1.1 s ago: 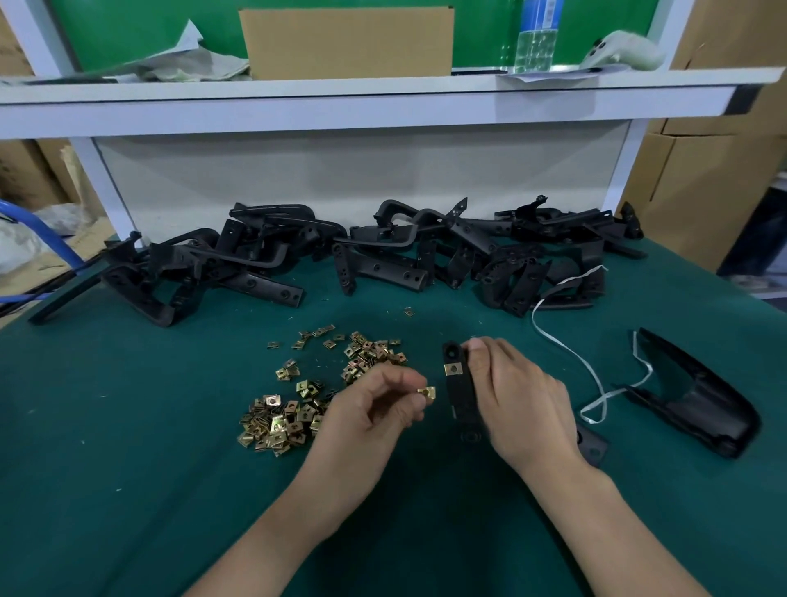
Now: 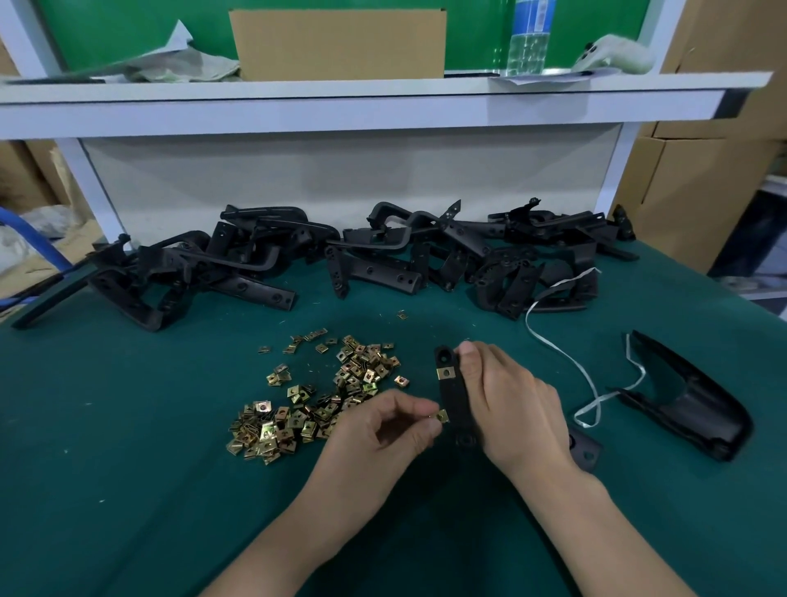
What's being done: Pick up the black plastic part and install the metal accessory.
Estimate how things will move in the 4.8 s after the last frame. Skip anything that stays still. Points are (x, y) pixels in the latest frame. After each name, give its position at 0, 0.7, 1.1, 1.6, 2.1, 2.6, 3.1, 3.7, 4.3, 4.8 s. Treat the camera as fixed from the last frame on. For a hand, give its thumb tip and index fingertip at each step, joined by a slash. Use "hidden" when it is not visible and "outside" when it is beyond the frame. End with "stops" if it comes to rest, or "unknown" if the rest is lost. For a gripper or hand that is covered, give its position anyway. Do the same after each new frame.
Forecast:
black plastic bracket: (459, 398) (454, 394) (446, 400) (450, 399) (443, 400) (442, 399) (441, 397) (441, 399) (435, 412) (418, 360)
small brass clip nut: (441, 416) (440, 412) (438, 418) (438, 418) (438, 419) (440, 417) (437, 414) (438, 416) (435, 431) (406, 354)
left hand: (435, 427)/(439, 416) (432, 421)/(435, 410) (430, 423)/(431, 413) (430, 417)/(455, 420) (431, 419)/(446, 432) (431, 417)/(437, 431) (425, 408)/(448, 416) (425, 409)/(447, 419) (413, 390)/(429, 401) (361, 360)/(375, 361)
right hand: (468, 349)/(461, 368) (464, 347)/(461, 368) (456, 352)/(455, 362) (459, 349)/(453, 366) (453, 348)/(450, 370) (452, 346)/(451, 369) (456, 344)/(456, 369) (455, 347)/(456, 373) (439, 366)/(430, 374) (436, 370)/(423, 328)

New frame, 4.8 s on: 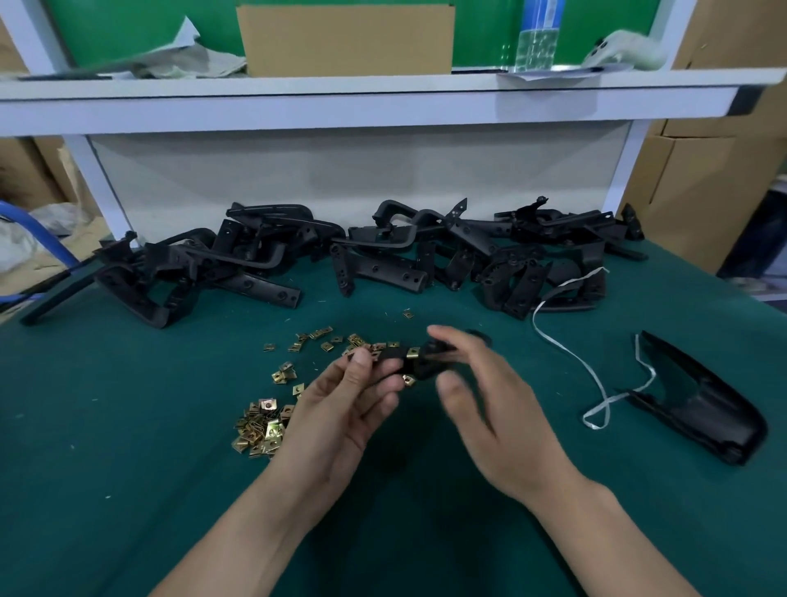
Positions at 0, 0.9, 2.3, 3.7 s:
black plastic bracket: (425, 358) (445, 413) (412, 332) outside
small brass clip nut: (413, 352) (442, 370) (438, 365) outside
left hand: (367, 358)/(382, 359) (397, 360)/(399, 442) (397, 385)/(392, 346) outside
right hand: (444, 369)/(431, 326) (459, 353)/(439, 361) (429, 377)/(430, 345) outside

